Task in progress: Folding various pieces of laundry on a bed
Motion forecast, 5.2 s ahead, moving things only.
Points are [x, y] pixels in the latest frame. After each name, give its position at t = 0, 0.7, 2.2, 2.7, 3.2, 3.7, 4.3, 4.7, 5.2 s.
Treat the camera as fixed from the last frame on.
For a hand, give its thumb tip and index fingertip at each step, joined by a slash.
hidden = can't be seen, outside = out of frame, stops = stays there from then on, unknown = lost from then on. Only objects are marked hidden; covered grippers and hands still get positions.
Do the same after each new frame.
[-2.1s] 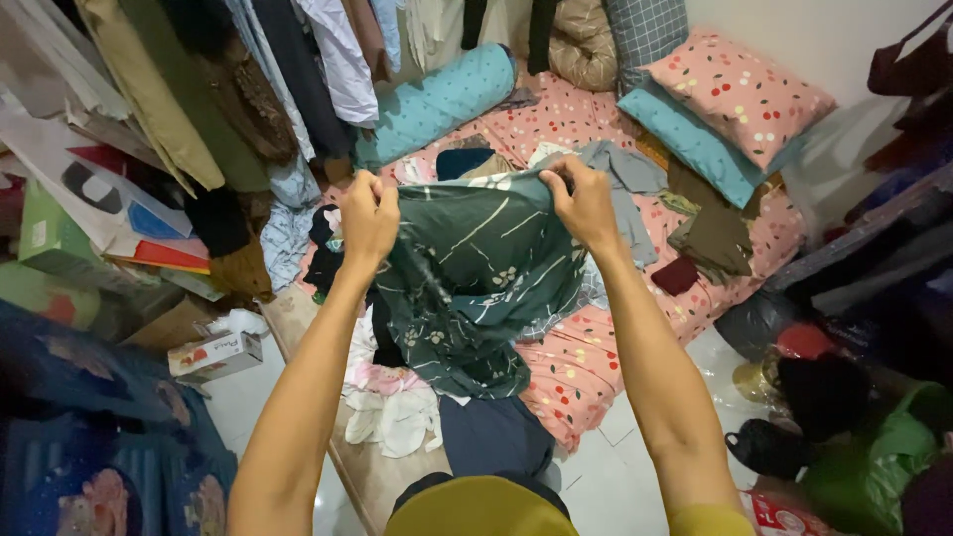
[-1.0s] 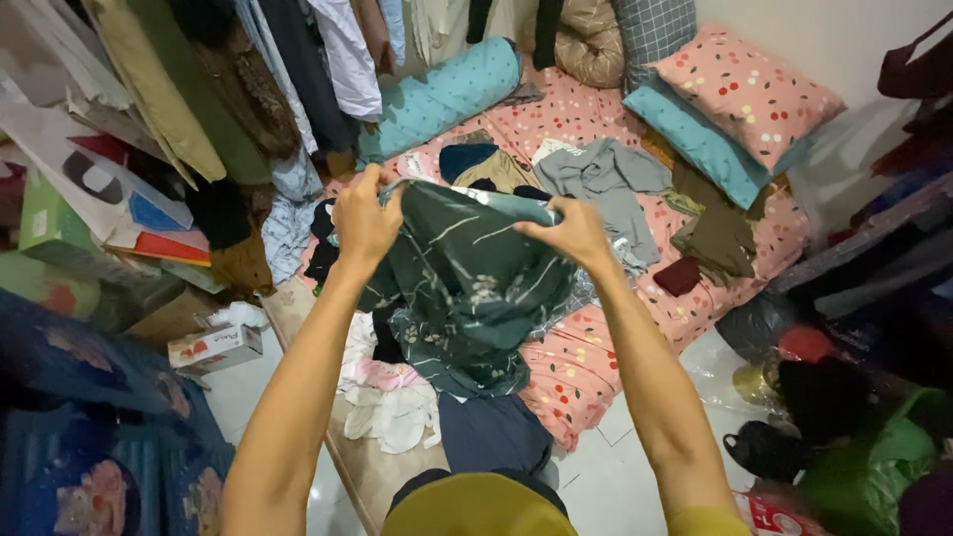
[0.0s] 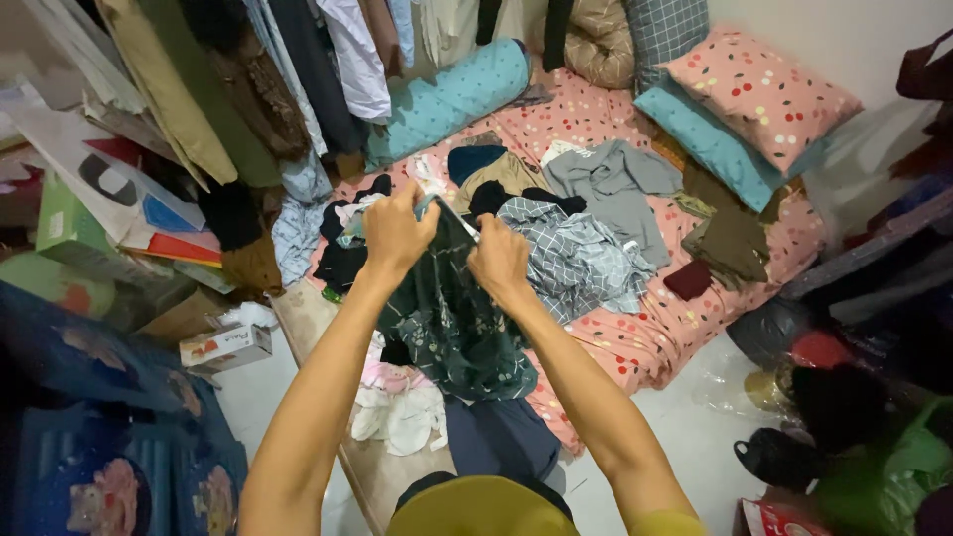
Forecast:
dark green floral garment: [454, 316] [470, 302] [776, 521] outside outside outside outside [791, 530] [716, 395]
left hand: [435, 203]/[419, 201] [407, 219]/[389, 214] [720, 376]/[709, 364] [934, 483]/[930, 451] outside/[921, 518] outside/[948, 502] outside/[923, 457] [927, 420]/[877, 393] [724, 323]/[705, 272]
right hand: [479, 241]/[481, 221] [562, 223]/[556, 223] outside outside outside outside outside [859, 467]/[871, 437] [804, 316]/[810, 311]

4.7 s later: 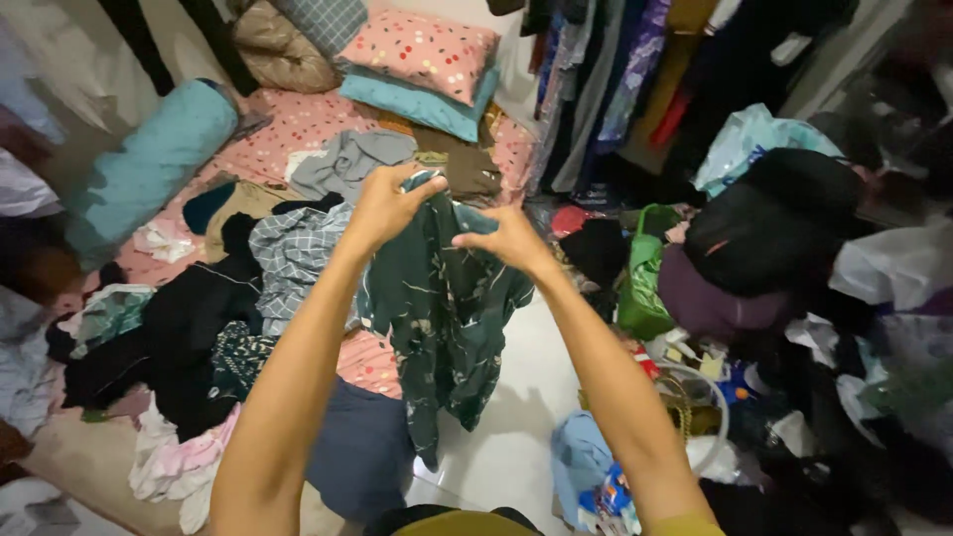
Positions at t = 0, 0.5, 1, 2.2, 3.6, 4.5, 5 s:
dark green floral garment: [444, 305] [379, 253] [385, 211] [378, 205] [367, 227] [388, 230] [382, 210]
left hand: [441, 182]/[424, 185] [347, 199]/[323, 171] [374, 258]/[370, 247] [370, 175]/[364, 167] [334, 150]/[337, 157] [286, 169]/[291, 170] [279, 159]/[279, 162]
right hand: [457, 240]/[463, 220] [392, 167]/[400, 163] [368, 93]/[373, 90] [373, 96]/[365, 87] [396, 227]/[395, 222] [484, 133]/[484, 144] [483, 116]/[485, 128]

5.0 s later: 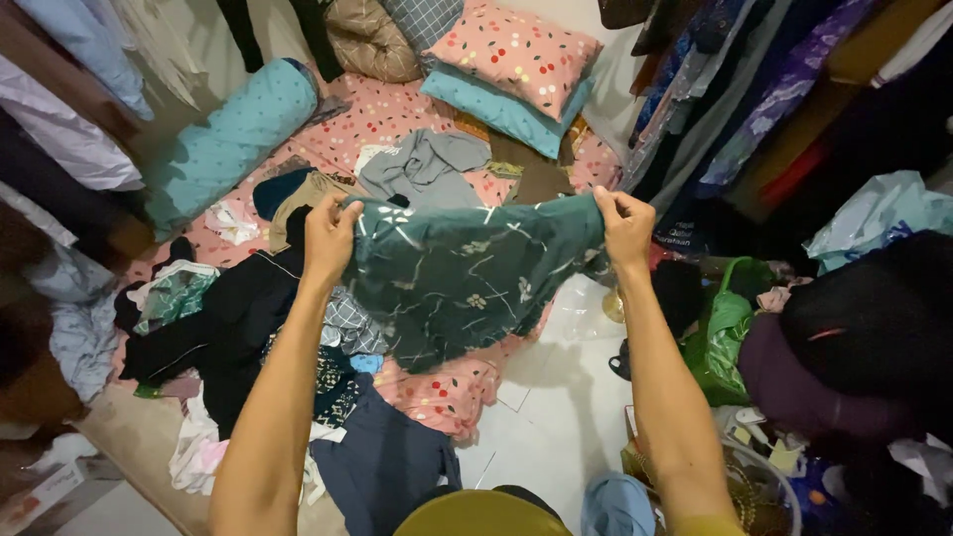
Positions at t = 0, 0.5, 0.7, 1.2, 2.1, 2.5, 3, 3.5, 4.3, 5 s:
dark green floral garment: [462, 278] [477, 308] [478, 314] [459, 318] [440, 304] [455, 284] [460, 295] [447, 297] [452, 268] [446, 249]
left hand: [358, 204]/[356, 205] [385, 274]/[379, 277] [372, 291]/[371, 294] [369, 234]/[364, 223] [352, 212]/[332, 192] [325, 176]/[327, 175] [329, 190]/[335, 209] [335, 235]/[332, 217] [300, 206]/[307, 194] [303, 210]/[304, 205]
right hand: [600, 190]/[598, 201] [606, 190]/[596, 201] [606, 195]/[595, 204] [561, 266]/[553, 242] [556, 257]/[555, 248] [597, 198]/[593, 173] [586, 208]/[586, 193] [581, 237]/[573, 202] [591, 188]/[592, 169] [568, 145]/[562, 131]

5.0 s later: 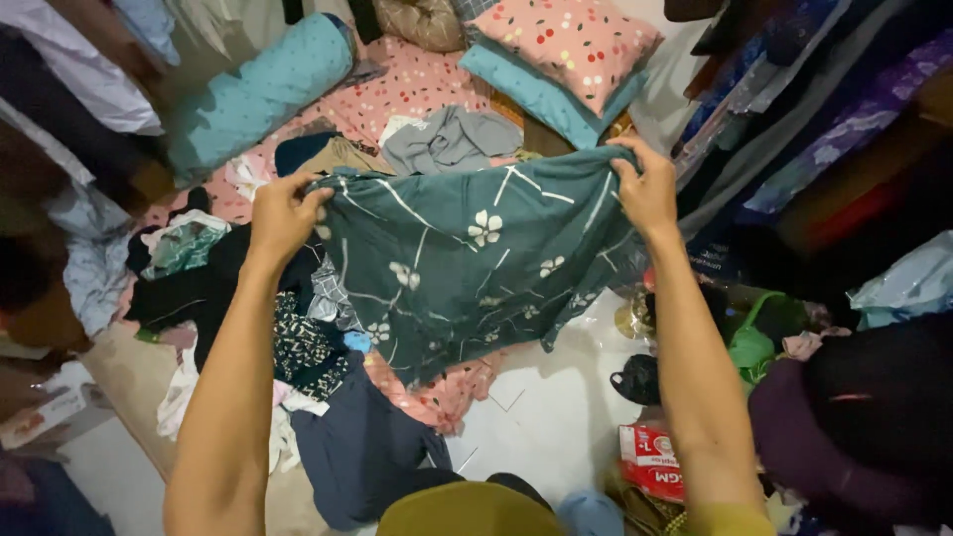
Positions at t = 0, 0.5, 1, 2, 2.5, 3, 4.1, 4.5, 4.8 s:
dark green floral garment: [469, 256] [438, 219] [450, 139] [436, 86] [428, 175] [413, 173] [376, 141] [386, 216] [387, 213]
left hand: [326, 195]/[328, 190] [314, 144]/[313, 137] [334, 58]/[333, 50] [306, 58]/[313, 48] [278, 105]/[287, 92] [287, 54]/[288, 59] [280, 183]/[272, 180] [313, 289]/[306, 294] [311, 283]/[305, 286]
right hand: [617, 161]/[613, 144] [596, 131]/[592, 114] [571, 63]/[569, 49] [566, 76]/[564, 62] [560, 99]/[556, 83] [526, 44]/[525, 30] [495, 139]/[488, 127] [506, 233]/[502, 222] [498, 237]/[491, 226]

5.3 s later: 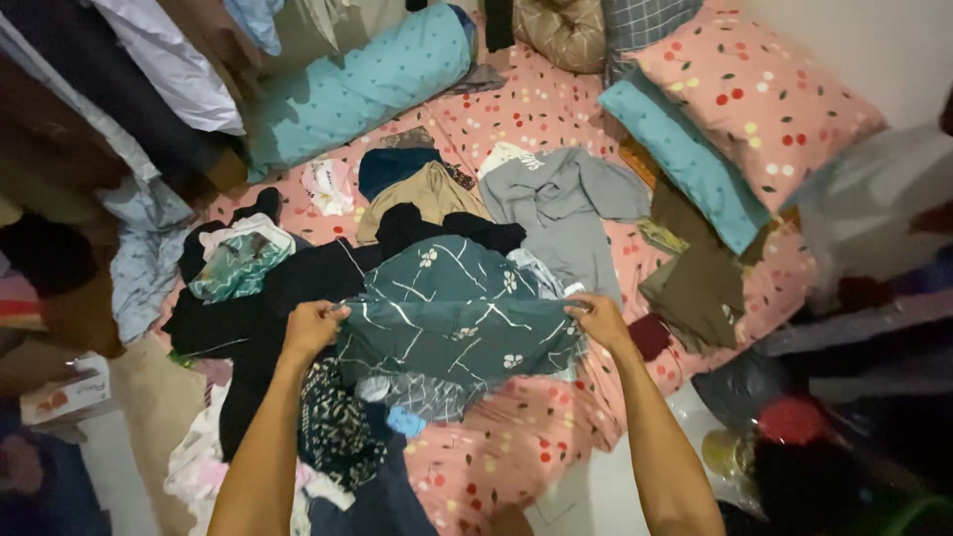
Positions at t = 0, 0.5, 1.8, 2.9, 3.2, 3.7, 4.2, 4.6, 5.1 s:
dark green floral garment: [454, 313] [447, 288] [451, 300] [452, 475] [449, 472] [439, 463] [426, 488] [416, 477] [454, 488]
left hand: [347, 310]/[341, 320] [381, 305]/[368, 286] [308, 309]/[317, 286] [179, 434]/[198, 408] [155, 418]/[172, 392] [119, 381]/[130, 356] [97, 394]/[113, 368] [82, 404]/[97, 378] [179, 428]/[189, 407]
right hand: [567, 310]/[567, 300] [526, 284]/[526, 272] [594, 295]/[596, 283] [725, 408]/[714, 393] [740, 405]/[734, 388] [740, 390]/[745, 399] [716, 425]/[709, 429] [705, 437]/[700, 414] [735, 403]/[725, 386]

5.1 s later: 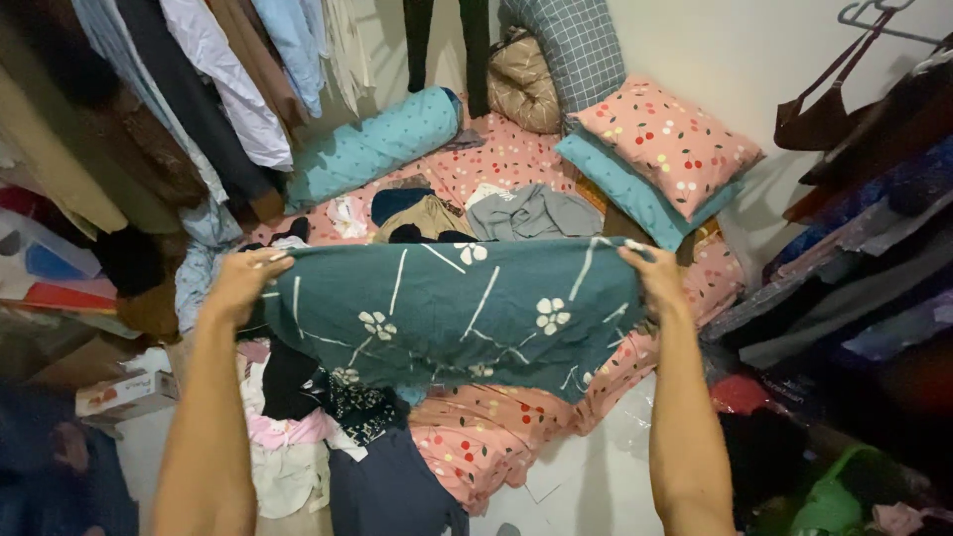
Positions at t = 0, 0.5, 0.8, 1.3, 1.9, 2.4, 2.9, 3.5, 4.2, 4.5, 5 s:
dark green floral garment: [454, 310] [450, 300] [445, 319] [446, 353] [441, 340] [439, 353] [436, 327] [449, 320] [453, 321] [446, 316] [457, 304]
left hand: [293, 264]/[296, 258] [360, 270]/[358, 270] [398, 275]/[400, 272] [442, 294]/[441, 284] [443, 285]/[438, 278] [448, 302]/[454, 285] [422, 283]/[434, 270] [399, 282]/[414, 269] [399, 283]/[407, 274] [389, 278]/[397, 269] [380, 267]/[384, 255]
right hand: [622, 252]/[618, 248] [548, 261]/[557, 262] [484, 275]/[491, 270] [446, 291]/[455, 287] [459, 279]/[437, 288] [472, 281]/[462, 286] [481, 316]/[489, 327] [526, 282]/[521, 269] [523, 285]/[522, 271] [517, 286]/[520, 273] [530, 257]/[535, 251]

